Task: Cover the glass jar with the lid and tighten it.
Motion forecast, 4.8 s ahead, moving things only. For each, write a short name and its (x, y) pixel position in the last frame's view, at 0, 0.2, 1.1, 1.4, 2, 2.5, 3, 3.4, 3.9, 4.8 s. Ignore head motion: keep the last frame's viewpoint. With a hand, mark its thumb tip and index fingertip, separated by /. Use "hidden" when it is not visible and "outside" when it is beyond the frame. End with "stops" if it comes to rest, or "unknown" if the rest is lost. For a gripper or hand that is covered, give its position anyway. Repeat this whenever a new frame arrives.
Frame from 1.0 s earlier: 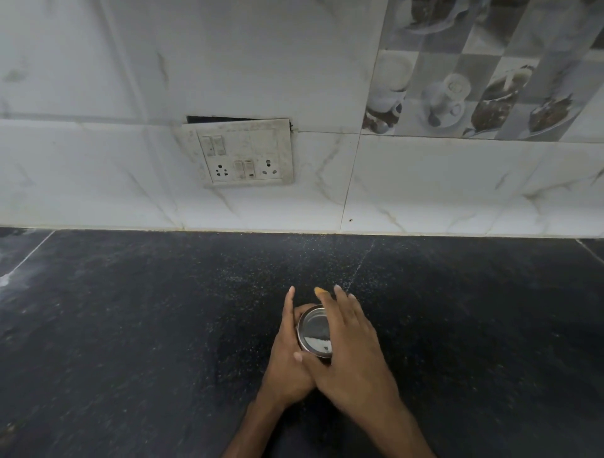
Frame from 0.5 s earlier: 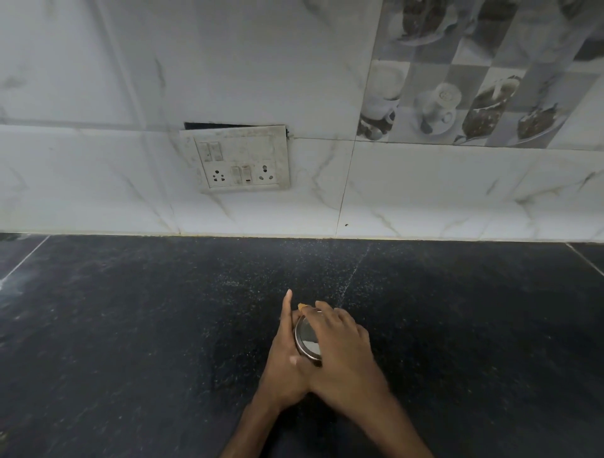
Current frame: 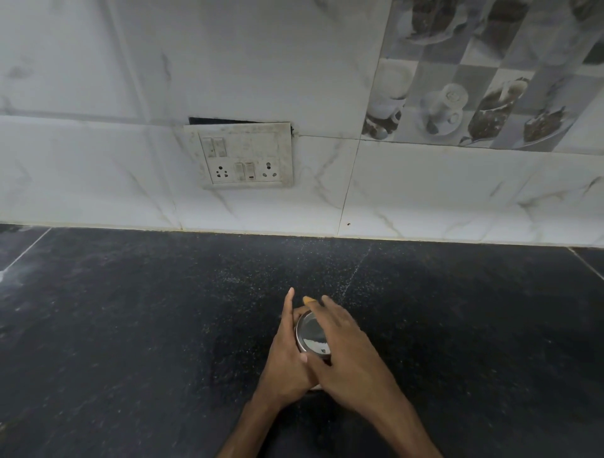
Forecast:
left hand: (341, 354)/(290, 286) (338, 348)/(288, 286) (340, 354)/(293, 286) (340, 353)/(294, 286) (340, 357)/(296, 287) (338, 358)/(297, 290) (341, 359)/(301, 288) (337, 357)/(299, 288) (330, 369)/(299, 295) (329, 376)/(299, 298)
right hand: (301, 348)/(311, 291) (285, 335)/(317, 290) (303, 348)/(310, 281) (306, 345)/(308, 284) (295, 346)/(311, 273) (305, 345)/(301, 285) (305, 346)/(300, 291) (296, 347)/(299, 292) (293, 344)/(304, 301) (297, 353)/(307, 294)

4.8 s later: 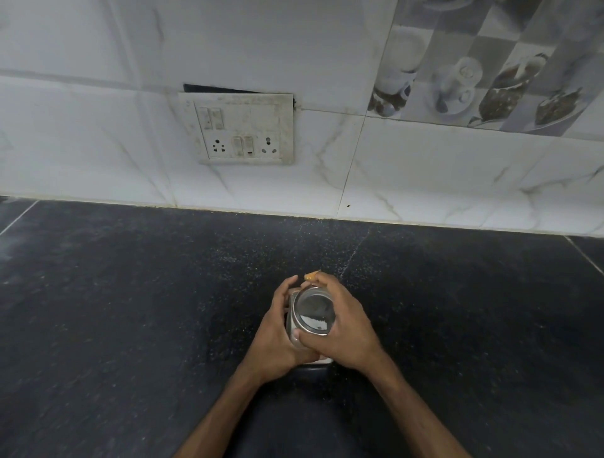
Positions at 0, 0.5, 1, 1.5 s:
round steel lid: (315, 311) (314, 304) (305, 244) (305, 227)
glass jar with white contents: (310, 330) (307, 322) (301, 263) (301, 247)
left hand: (326, 356)/(298, 279) (325, 340)/(299, 283) (316, 287)/(294, 239) (314, 274)/(293, 227)
right hand: (294, 333)/(307, 274) (291, 311)/(320, 280) (288, 250)/(311, 231) (288, 232)/(311, 215)

